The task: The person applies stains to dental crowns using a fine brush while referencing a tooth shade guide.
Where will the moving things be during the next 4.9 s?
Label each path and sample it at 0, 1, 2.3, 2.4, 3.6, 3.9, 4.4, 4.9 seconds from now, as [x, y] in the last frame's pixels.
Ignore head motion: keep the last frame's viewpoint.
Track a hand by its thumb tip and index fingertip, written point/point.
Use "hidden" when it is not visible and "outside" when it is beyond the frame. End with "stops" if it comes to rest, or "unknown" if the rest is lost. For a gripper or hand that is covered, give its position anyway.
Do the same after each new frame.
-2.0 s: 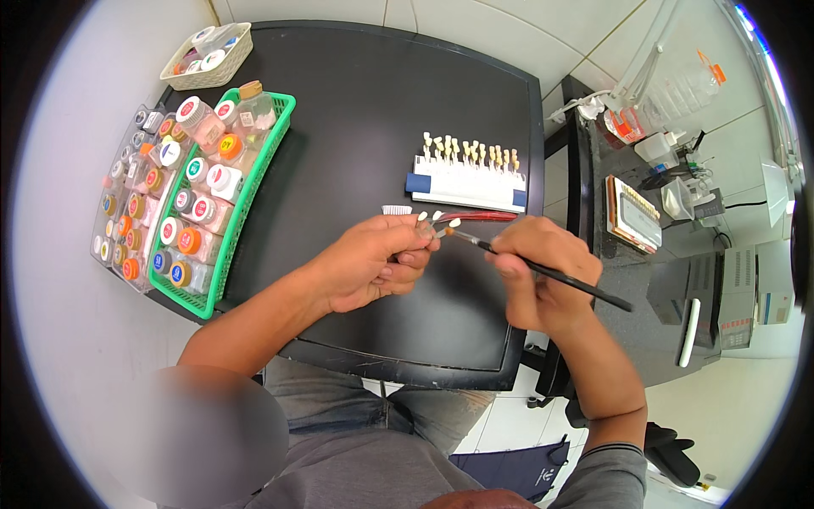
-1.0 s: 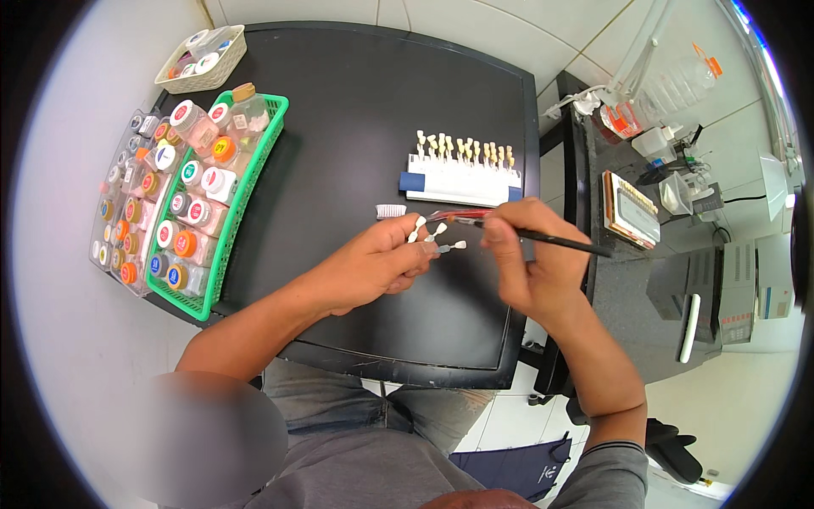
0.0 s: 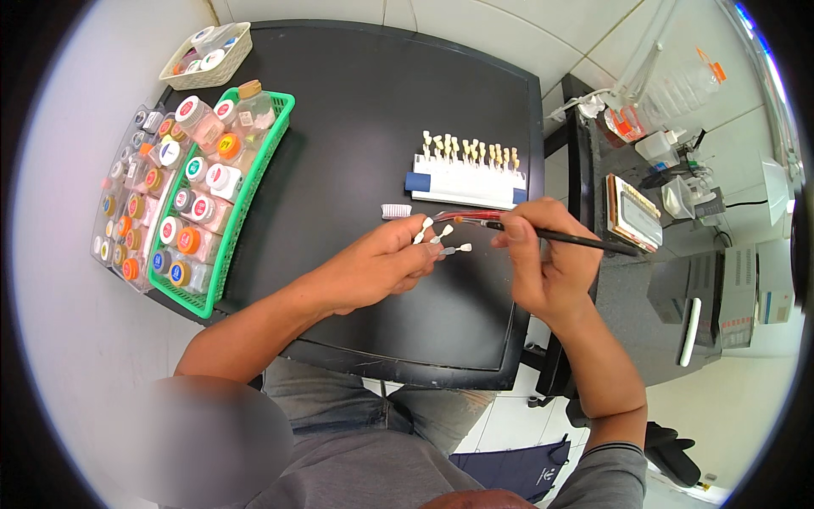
fine black-handled paintbrush: [544, 234] [549, 190] [529, 160] [530, 162] [550, 276] [554, 352] [503, 311] [535, 299]
white and blue tooth shade guide holder: [467, 183] [467, 183] [467, 183] [467, 183] [479, 182] [495, 188] [504, 198] [504, 204]
fan-out tooth shade tab set: [436, 239] [427, 214] [371, 152] [371, 152] [363, 159] stops
left hand: [442, 249]/[438, 257] [422, 213]/[429, 212] [361, 150]/[357, 148] [361, 152]/[357, 149] [422, 201]/[418, 183] [424, 212]/[422, 191] [429, 223]/[432, 203] [436, 228]/[437, 211]
right hand: [499, 223]/[500, 224] [538, 178]/[523, 188] [520, 182]/[538, 147] [519, 185]/[538, 149] [585, 185]/[601, 138] [519, 376]/[529, 311] [443, 295]/[465, 263] [466, 285]/[485, 265]

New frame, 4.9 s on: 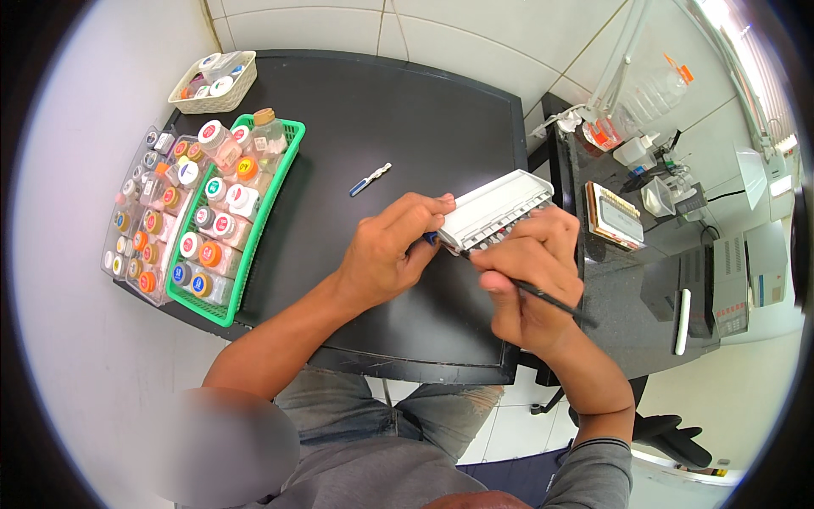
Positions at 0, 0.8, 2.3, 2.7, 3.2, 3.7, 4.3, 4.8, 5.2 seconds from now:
fine black-handled paintbrush: [524, 286] [500, 309] [474, 219] [478, 223] [482, 228] hidden hidden [492, 220] [487, 232]
white and blue tooth shade guide holder: [493, 213] [481, 205] [411, 143] [416, 146] [418, 158] [451, 182] [442, 172] [424, 166] [422, 165]
red toothbrush: hidden hidden [462, 220] [458, 205] [450, 208] [485, 190] [449, 191] [446, 220] [454, 211]
fan-out tooth shade tab set: hidden hidden hidden hidden hidden [423, 137] [406, 127] [399, 123] [394, 121]
left hand: [435, 238]/[436, 222] [435, 239]/[432, 219] [392, 181]/[372, 173] [395, 184]/[376, 174] [404, 187]/[381, 179] [413, 194]/[395, 188] [404, 182]/[385, 179] [408, 192]/[385, 184] [409, 189]/[385, 186]
right hand: [466, 279]/[481, 262] [459, 299]/[480, 277] [491, 230]/[488, 215] [488, 237]/[485, 219] [496, 228]/[491, 212] [513, 221]/[511, 204] [505, 217]/[496, 198] [484, 238]/[483, 230] [493, 238]/[489, 226]

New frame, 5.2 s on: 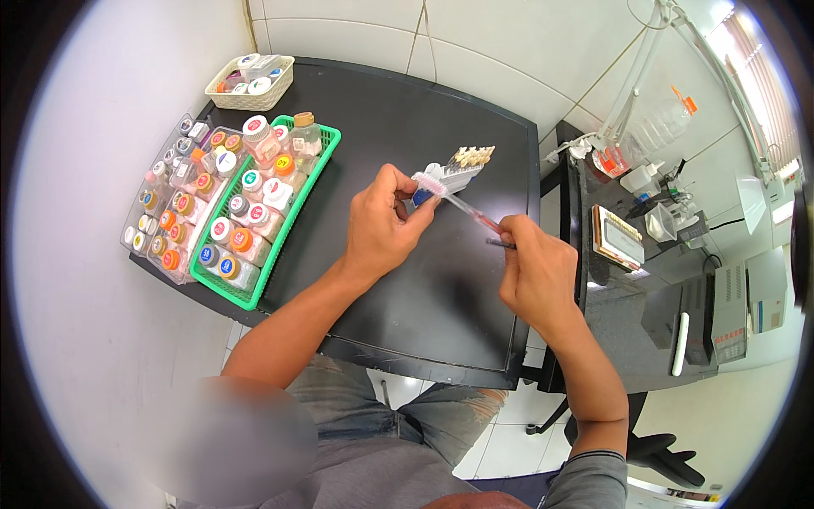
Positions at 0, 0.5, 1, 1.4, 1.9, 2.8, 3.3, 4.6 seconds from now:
fine black-handled paintbrush: [501, 243] [514, 239] [523, 235] [560, 227] [543, 226] [536, 223] [537, 225] [535, 234]
white and blue tooth shade guide holder: [445, 179] [441, 165] [449, 161] [458, 171] [500, 170] [473, 207] [474, 208] [479, 197]
red toothbrush: [478, 216] [534, 195] [484, 219] [511, 238] stops
fan-out tooth shade tab set: hidden hidden hidden hidden [393, 188] [400, 159] [416, 167] [428, 158]
fan-out tooth shade tab set: [426, 137] [420, 133] [401, 133] [407, 138] [478, 122] [431, 171] [429, 172] [443, 154]
left hand: [433, 200]/[412, 195] [415, 181]/[397, 179] [410, 177]/[398, 176] [415, 182]/[404, 177] [385, 188]/[379, 177] [399, 171]/[400, 169] [410, 185]/[405, 182] [426, 217]/[417, 167]
right hand: [505, 249]/[503, 237] [539, 218]/[545, 213] [499, 239]/[500, 232] [535, 196]/[542, 175] [538, 189]/[528, 182] [515, 206]/[503, 201] [518, 202]/[505, 199] [526, 201]/[509, 201]

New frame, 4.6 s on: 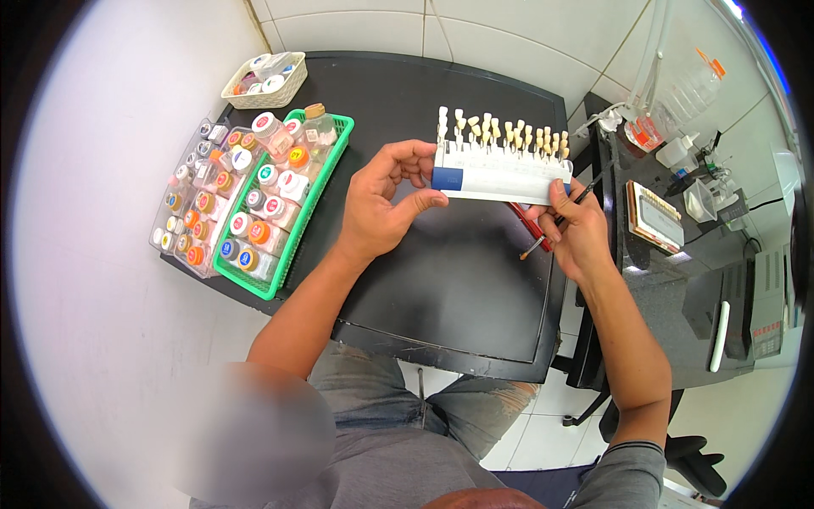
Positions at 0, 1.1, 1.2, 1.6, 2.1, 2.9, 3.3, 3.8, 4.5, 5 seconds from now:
fine black-handled paintbrush: [565, 214] [563, 214] [563, 215] [564, 215] [561, 217] [559, 219] [554, 224] [540, 236] [511, 262] [556, 222]
white and blue tooth shade guide holder: [501, 176] [498, 177] [498, 178] [501, 181] [490, 193] [486, 200] [480, 210] [463, 243] [452, 271] [459, 275]
fan-out tooth shade tab set: [441, 137] [429, 146] [429, 147] [429, 149] [419, 166] [417, 173] [410, 205] [401, 242] [394, 250] hidden
fan-out tooth shade tab set: [459, 132] [448, 139] [448, 140] [448, 143] [436, 158] [434, 167] [419, 158] [379, 142] [415, 153] [480, 213]
left hand: [444, 199]/[431, 148] [421, 159]/[427, 155] [423, 160]/[428, 156] [426, 165]/[431, 164] [434, 173]/[431, 161] [435, 173]/[435, 177] [420, 161]/[422, 170] [372, 132]/[378, 136] [406, 151]/[414, 154] [469, 225]/[463, 198]
right hand: [553, 178]/[535, 179] [548, 183]/[538, 168] [548, 183]/[538, 167] [550, 181]/[538, 166] [541, 186]/[528, 173] [535, 194]/[525, 183] [528, 200]/[516, 194] [507, 226]/[506, 216] [494, 273]/[516, 247] [509, 223]/[507, 201]

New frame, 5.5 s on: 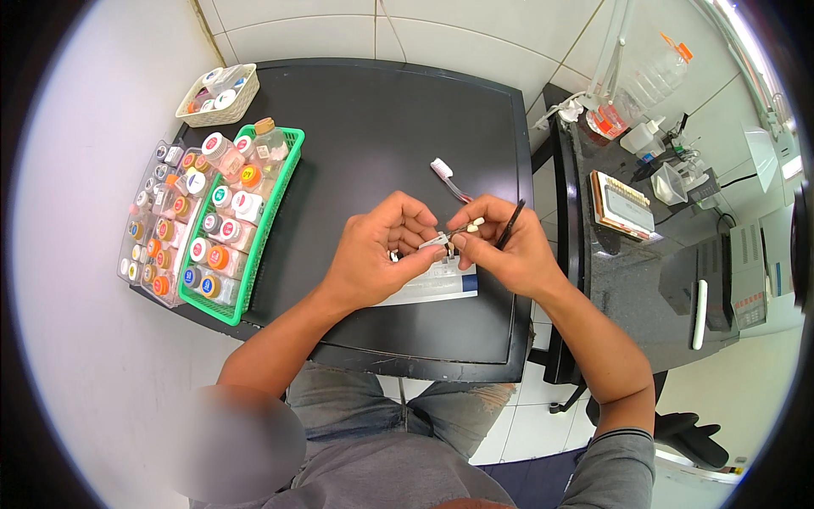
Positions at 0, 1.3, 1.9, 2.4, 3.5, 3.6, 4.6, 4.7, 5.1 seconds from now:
fine black-handled paintbrush: [506, 232] [547, 213] [543, 230] [542, 220] [535, 239] [535, 237] [523, 249] [529, 244] [532, 239]
fan-out tooth shade tab set: [450, 234] [432, 218] [435, 223] [436, 224] [439, 228] [438, 229] [450, 242] stops
left hand: [437, 252]/[428, 224] [434, 238]/[437, 223] [435, 241]/[441, 228] [436, 244]/[445, 231] [438, 246]/[444, 235] [439, 247]/[444, 237] [448, 265]/[457, 250] stops
right hand: [458, 241]/[452, 230] [539, 206]/[519, 199] [500, 216]/[506, 205] [501, 213]/[509, 207] [484, 233]/[491, 228] [488, 231]/[495, 227] [478, 241]/[486, 234] [485, 234]/[493, 227] [487, 232]/[494, 227]

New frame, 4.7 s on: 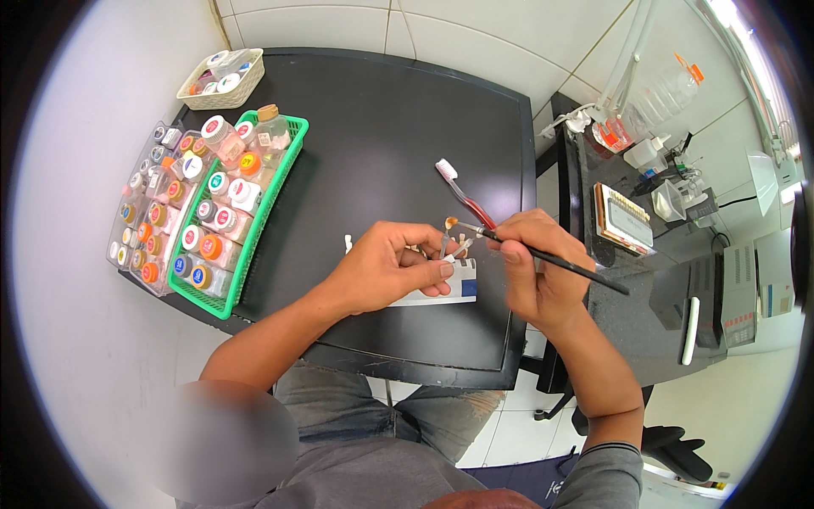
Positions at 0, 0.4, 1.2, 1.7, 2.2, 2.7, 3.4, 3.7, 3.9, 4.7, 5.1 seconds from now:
fine black-handled paintbrush: [537, 253] [540, 248] [538, 212] [561, 201] [523, 263] [525, 258] [519, 257] [529, 267] [525, 273] [517, 268] [548, 233]
fan-out tooth shade tab set: [453, 246] [454, 247] [436, 218] [430, 215] [415, 207] [419, 213] [421, 217] [421, 214] [417, 217] [420, 220] [425, 224]
left hand: [449, 270]/[459, 256] [451, 270]/[458, 257] [431, 237]/[446, 202] [422, 216]/[440, 196] [416, 209]/[421, 201] [424, 215]/[425, 204] [420, 219]/[424, 210] [421, 217]/[424, 207] [421, 219]/[420, 208] [424, 220]/[424, 211] [427, 225]/[436, 215]
right hand: [493, 240]/[502, 234] [495, 239]/[503, 234] [517, 204]/[503, 188] [540, 194]/[523, 176] [489, 255]/[488, 247] [485, 253]/[488, 248] [484, 255]/[485, 247] [484, 260]/[487, 253] [481, 266]/[484, 255] [479, 259]/[483, 250] [506, 226]/[503, 223]

